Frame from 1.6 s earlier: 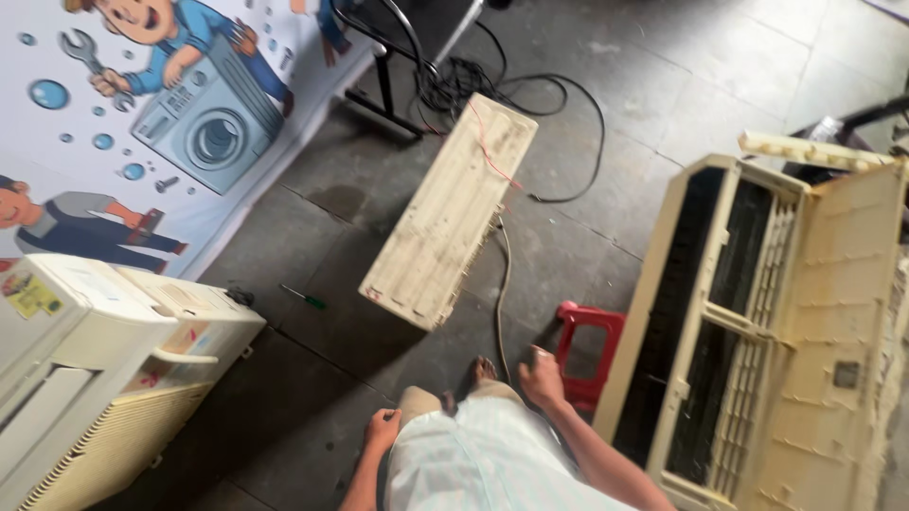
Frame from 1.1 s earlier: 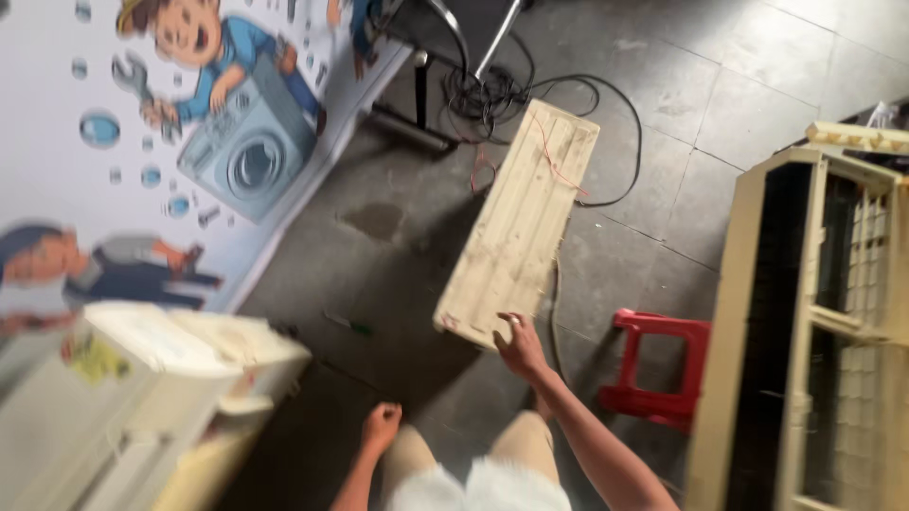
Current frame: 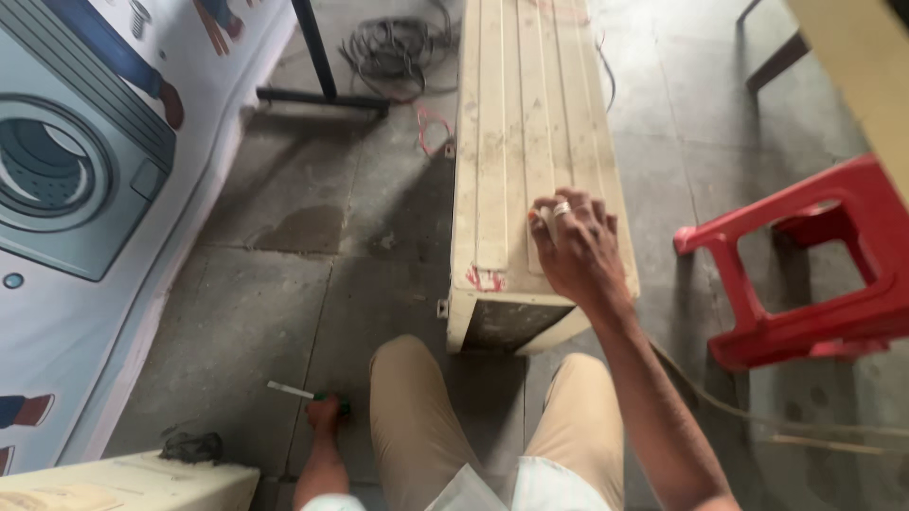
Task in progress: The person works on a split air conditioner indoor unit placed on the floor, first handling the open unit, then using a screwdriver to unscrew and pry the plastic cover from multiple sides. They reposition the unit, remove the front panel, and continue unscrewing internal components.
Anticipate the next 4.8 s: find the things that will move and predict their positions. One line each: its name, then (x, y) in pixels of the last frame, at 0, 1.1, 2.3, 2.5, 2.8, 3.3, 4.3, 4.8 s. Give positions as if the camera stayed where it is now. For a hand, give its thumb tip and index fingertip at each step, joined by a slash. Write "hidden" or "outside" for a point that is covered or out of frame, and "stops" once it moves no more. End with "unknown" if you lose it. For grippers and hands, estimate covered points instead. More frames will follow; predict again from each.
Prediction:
green-handled screwdriver: (310, 396) (561, 367) outside outside outside outside outside (695, 377)
left hand: (326, 377)/(329, 386) (569, 376)/(566, 352) outside outside outside outside outside (508, 291)/(457, 286)
right hand: (535, 217)/(540, 204) (581, 328)/(555, 315) outside outside outside outside outside (675, 349)/(682, 324)

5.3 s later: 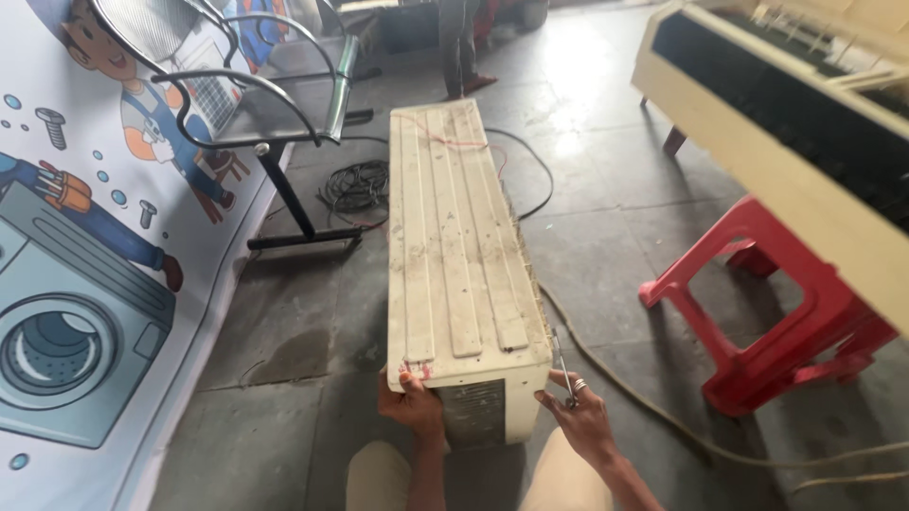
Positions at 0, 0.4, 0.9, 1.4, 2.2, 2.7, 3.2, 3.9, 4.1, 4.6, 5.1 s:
green-handled screwdriver: (567, 380) (390, 411) (415, 399) (523, 446) (551, 273) (518, 149) (516, 148) (519, 154) (520, 156) (529, 150) (524, 143)
beige Voltas air conditioner unit: (462, 263) (371, 256) (352, 250) (345, 257) (350, 255) (339, 272) (346, 241) stops
left hand: (404, 375)/(405, 362) (256, 325)/(247, 329) (200, 286)/(216, 281) (222, 299)/(220, 292) (236, 326)/(203, 325) (197, 358)/(175, 373) (464, 182)/(464, 179) (484, 155)/(486, 150) (485, 155)/(487, 151) (488, 155)/(487, 151) (488, 143)/(490, 140)
right hand: (542, 398)/(550, 379) (385, 434)/(371, 421) (415, 419)/(411, 379) (509, 446)/(511, 424) (561, 293)/(557, 282) (525, 158)/(523, 149) (523, 158)/(519, 150) (528, 164)/(523, 152) (530, 165)/(524, 157) (540, 148)/(532, 154) (536, 152)/(528, 141)

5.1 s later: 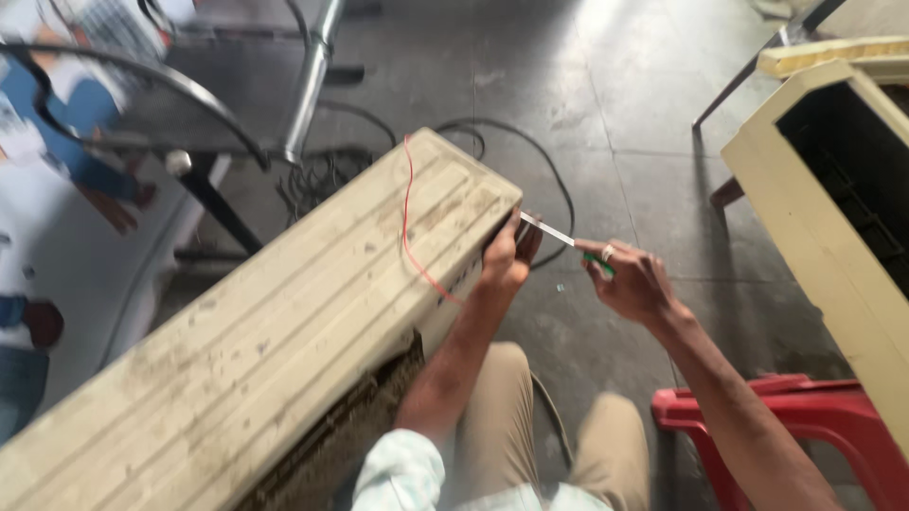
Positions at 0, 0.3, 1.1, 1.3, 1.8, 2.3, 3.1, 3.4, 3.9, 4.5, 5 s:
left hand: (516, 209)/(518, 203) (519, 212)/(521, 209) (502, 207)/(504, 188) (502, 211)/(509, 193) (514, 226)/(516, 216) (515, 227)/(512, 218) (510, 223)/(514, 213) (513, 223)/(510, 219) stops
right hand: (586, 263)/(578, 242) (594, 251)/(580, 248) (590, 251)/(571, 252) (583, 255)/(566, 252) (575, 249)/(560, 244) (577, 251)/(569, 234) (576, 246)/(565, 240) (574, 239)/(576, 248) (571, 249)/(561, 245) stops

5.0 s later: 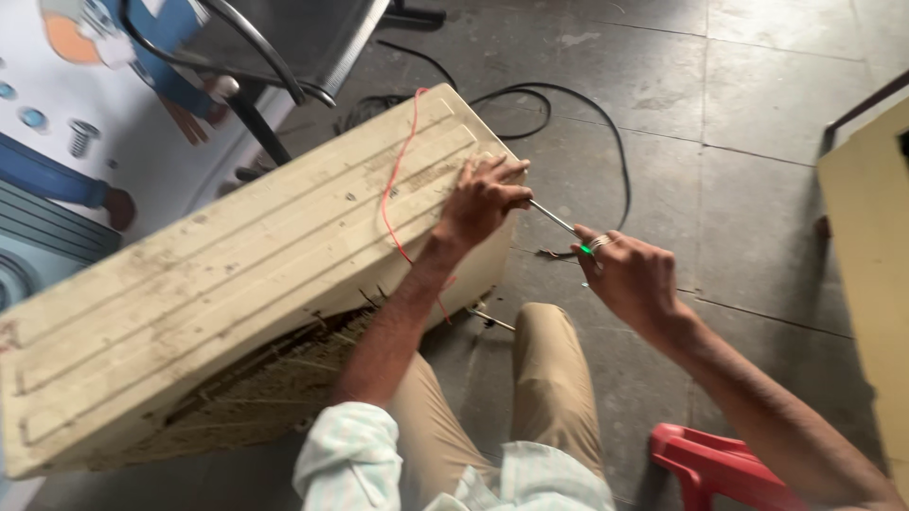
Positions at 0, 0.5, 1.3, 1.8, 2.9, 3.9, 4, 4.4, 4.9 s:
green-handled screwdriver: (575, 236) (574, 231) (594, 261) (574, 323) outside outside outside outside outside
left hand: (527, 207)/(528, 201) (509, 199)/(524, 184) (502, 195)/(509, 185) (403, 249)/(373, 256) (599, 259)/(613, 262) (485, 1)/outside outside (562, 5)/(527, 3) (517, 60)/(504, 59)
right hand: (580, 247)/(580, 226) (586, 245)/(583, 230) (599, 285)/(608, 268) (579, 343)/(583, 327) outside outside outside outside outside

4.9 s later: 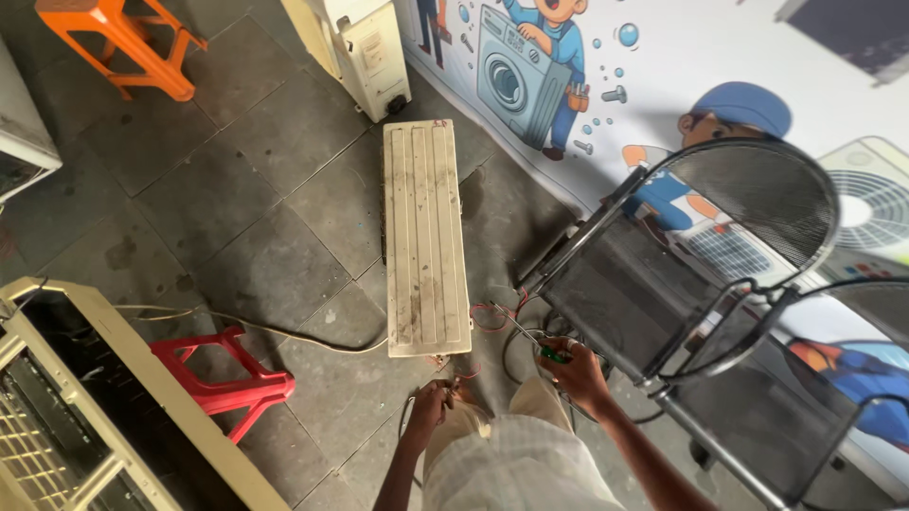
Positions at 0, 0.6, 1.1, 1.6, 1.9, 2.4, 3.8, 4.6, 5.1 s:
green-handled screwdriver: (537, 342) (475, 278) (439, 301) (436, 299) (439, 291) (461, 273) (508, 309) (508, 299) (507, 297)
beige Voltas air conditioner unit: (426, 238) (418, 249) (425, 260) (434, 260) (433, 260) (442, 277) (440, 301) stops
left hand: (444, 388)/(454, 385) (468, 332)/(460, 325) (455, 342)/(455, 337) (453, 344)/(449, 336) (451, 348)/(448, 337) (449, 348)/(448, 339) (472, 311)/(467, 301) stops
right hand: (540, 358)/(542, 344) (476, 292)/(477, 280) (443, 311)/(441, 299) (444, 308)/(443, 296) (443, 304)/(440, 290) (475, 274)/(463, 273) (518, 312)/(511, 305) (522, 304)/(510, 298) (523, 298)/(507, 296)

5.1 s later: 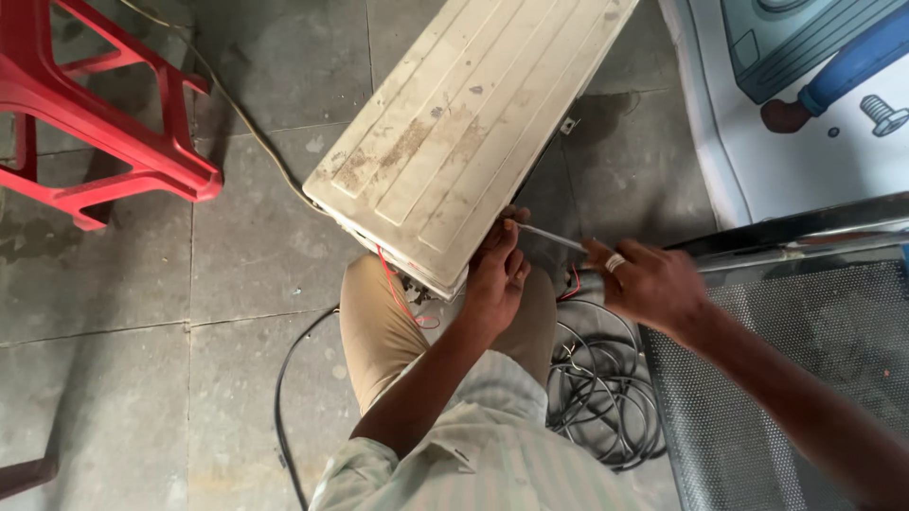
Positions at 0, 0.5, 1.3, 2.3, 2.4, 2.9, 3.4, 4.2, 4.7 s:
green-handled screwdriver: (579, 247) (590, 248) (583, 253) (583, 243) (582, 251) (580, 252) (583, 253) (583, 248) (642, 262)
left hand: (508, 228)/(513, 218) (510, 228)/(514, 221) (512, 227)/(512, 220) (514, 220)/(511, 210) (514, 220)/(511, 210) (513, 219)/(510, 209) (513, 223)/(511, 210) (498, 210)/(508, 205) (447, 294)/(457, 297)
right hand: (607, 269)/(582, 245) (612, 268)/(611, 247) (601, 272)/(591, 250) (614, 258)/(593, 232) (606, 260)/(588, 239) (595, 261)/(583, 242) (601, 260)/(583, 245) (600, 267)/(590, 238) (641, 269)/(649, 257)

